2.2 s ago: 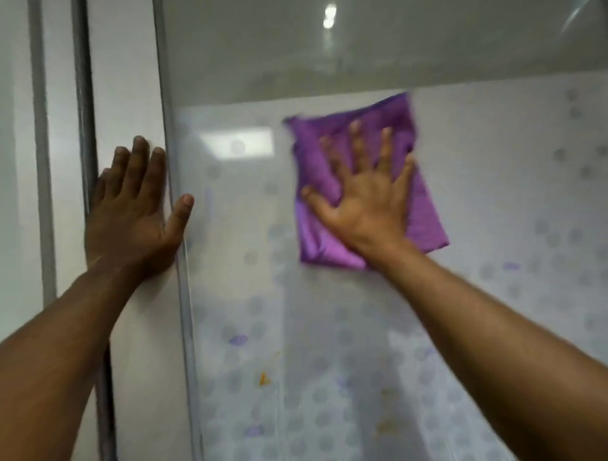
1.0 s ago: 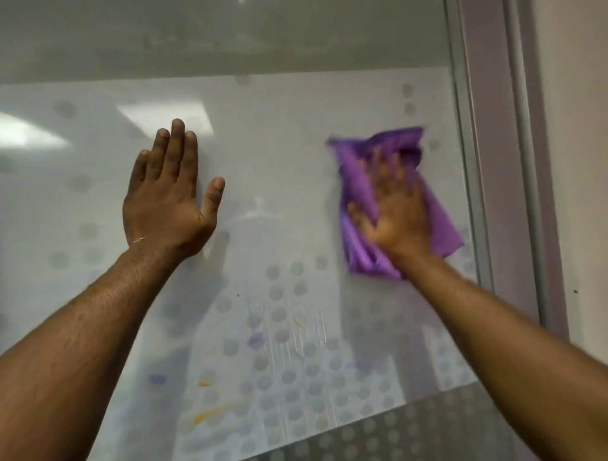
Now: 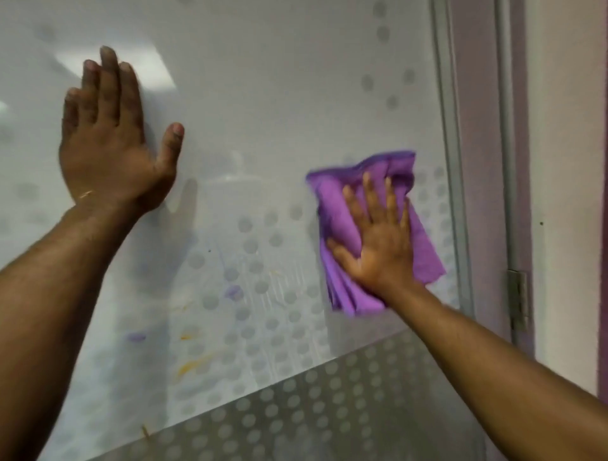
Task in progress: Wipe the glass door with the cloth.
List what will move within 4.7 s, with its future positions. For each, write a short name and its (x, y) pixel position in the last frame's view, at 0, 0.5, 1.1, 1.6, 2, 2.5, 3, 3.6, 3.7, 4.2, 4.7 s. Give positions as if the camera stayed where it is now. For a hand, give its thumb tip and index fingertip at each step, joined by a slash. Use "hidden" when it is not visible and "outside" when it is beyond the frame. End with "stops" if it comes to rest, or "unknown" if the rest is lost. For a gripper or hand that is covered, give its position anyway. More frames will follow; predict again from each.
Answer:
purple cleaning cloth: (373, 231) (353, 205) (287, 229) (291, 209) (324, 320) (325, 339) (218, 253) (141, 314) (175, 392) (159, 336) (108, 266)
left hand: (171, 124)/(114, 59) (176, 122)/(121, 60) (171, 122)/(117, 59) (174, 123)/(120, 61) (173, 123)/(122, 62) (120, 151)/(58, 93) outside outside outside outside outside
right hand: (330, 249)/(346, 197) (311, 208)/(333, 161) (242, 239)/(250, 185) (240, 227)/(248, 171) (304, 321)/(286, 276) (300, 351)/(273, 313) (170, 276)/(167, 220) (109, 352)/(89, 296) (151, 413)/(113, 370) (129, 368)/(113, 314) (51, 285)/(42, 224)

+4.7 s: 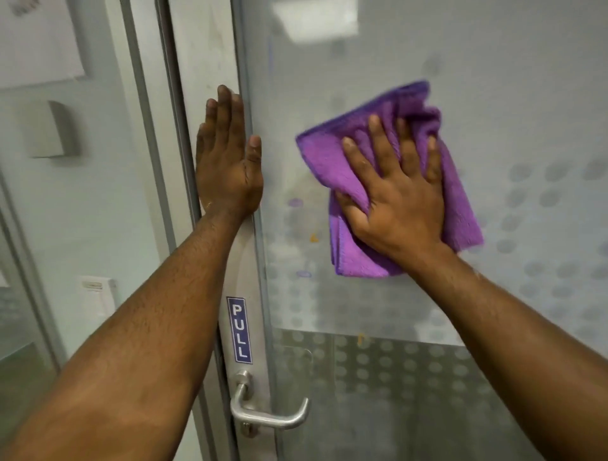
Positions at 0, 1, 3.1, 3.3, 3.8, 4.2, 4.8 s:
purple cleaning cloth: (391, 183) (416, 305) outside outside outside outside outside
left hand: (249, 134)/(228, 97) (253, 141)/(229, 100) (269, 154)/(233, 120) (336, 177)/(297, 133) (417, 210)/(384, 157) (530, 277)/(510, 234) outside
right hand: (344, 187)/(354, 133) (392, 314)/(368, 272) (555, 342)/(578, 289) (591, 303)/outside outside outside outside

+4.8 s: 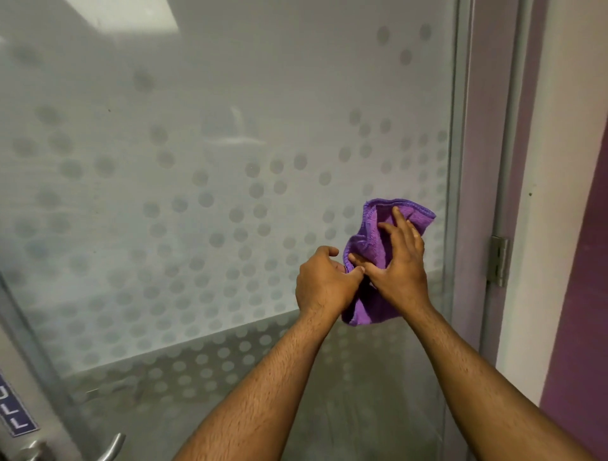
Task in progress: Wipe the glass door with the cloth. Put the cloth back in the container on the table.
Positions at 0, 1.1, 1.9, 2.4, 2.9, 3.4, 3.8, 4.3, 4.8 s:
purple cleaning cloth: (382, 257) (378, 423) outside outside hidden hidden hidden hidden hidden
left hand: (362, 262)/(336, 248) (369, 360)/(375, 357) outside outside unknown
right hand: (351, 254)/(380, 220) (385, 413)/(374, 428) outside outside unknown

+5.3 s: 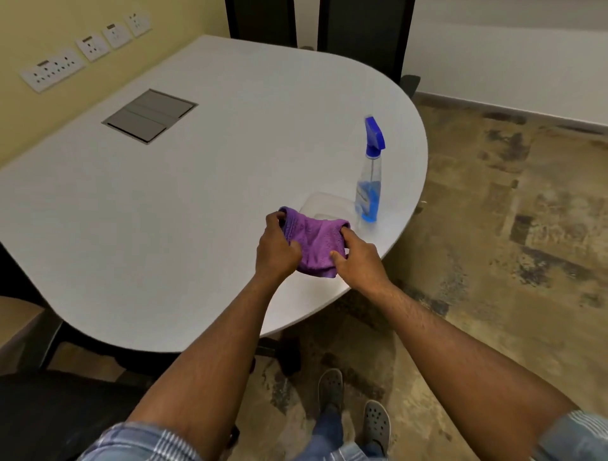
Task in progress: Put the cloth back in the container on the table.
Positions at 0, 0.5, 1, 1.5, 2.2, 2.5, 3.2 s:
blue spray bottle: (370, 175) (370, 175) (370, 175) (370, 175) (374, 176) (371, 139) (338, 203)
left hand: (298, 242)/(286, 216) (302, 239)/(302, 224) (306, 243)/(302, 239) (336, 266)/(301, 224) (328, 270)/(297, 220) (328, 271)/(299, 223) (328, 272)/(305, 228)
right hand: (327, 249)/(340, 222) (324, 244)/(336, 231) (331, 242)/(337, 241) (361, 199)/(383, 194) (364, 173)/(376, 169) (357, 142)/(371, 134) (331, 201)/(342, 190)

